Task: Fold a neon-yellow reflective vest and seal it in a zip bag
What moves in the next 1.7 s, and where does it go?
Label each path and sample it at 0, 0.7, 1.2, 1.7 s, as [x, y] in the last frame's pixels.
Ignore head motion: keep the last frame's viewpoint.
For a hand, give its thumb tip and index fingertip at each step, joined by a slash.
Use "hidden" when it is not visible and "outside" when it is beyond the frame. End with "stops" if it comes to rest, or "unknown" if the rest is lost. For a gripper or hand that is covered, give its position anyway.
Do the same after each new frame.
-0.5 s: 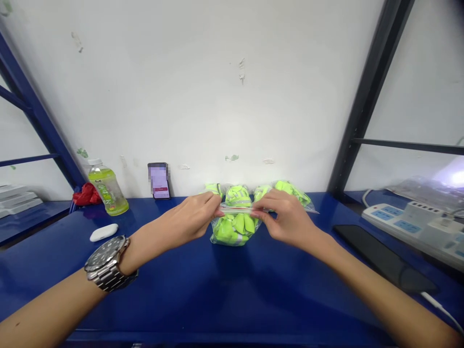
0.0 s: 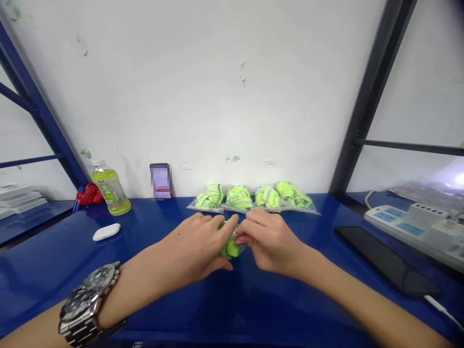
zip bag with neon-yellow vest: [231, 244] [174, 219] [184, 199] [178, 201]
zip bag with neon-yellow vest: [208, 199] [203, 198] [218, 231] [223, 219]
left hand: [226, 259]/[229, 232] [163, 237]/[172, 230] [194, 213]/[186, 197] [234, 229]/[229, 230]
right hand: [246, 235]/[243, 244] [208, 196]/[202, 189] [238, 243]/[222, 238] [242, 225]/[252, 221]

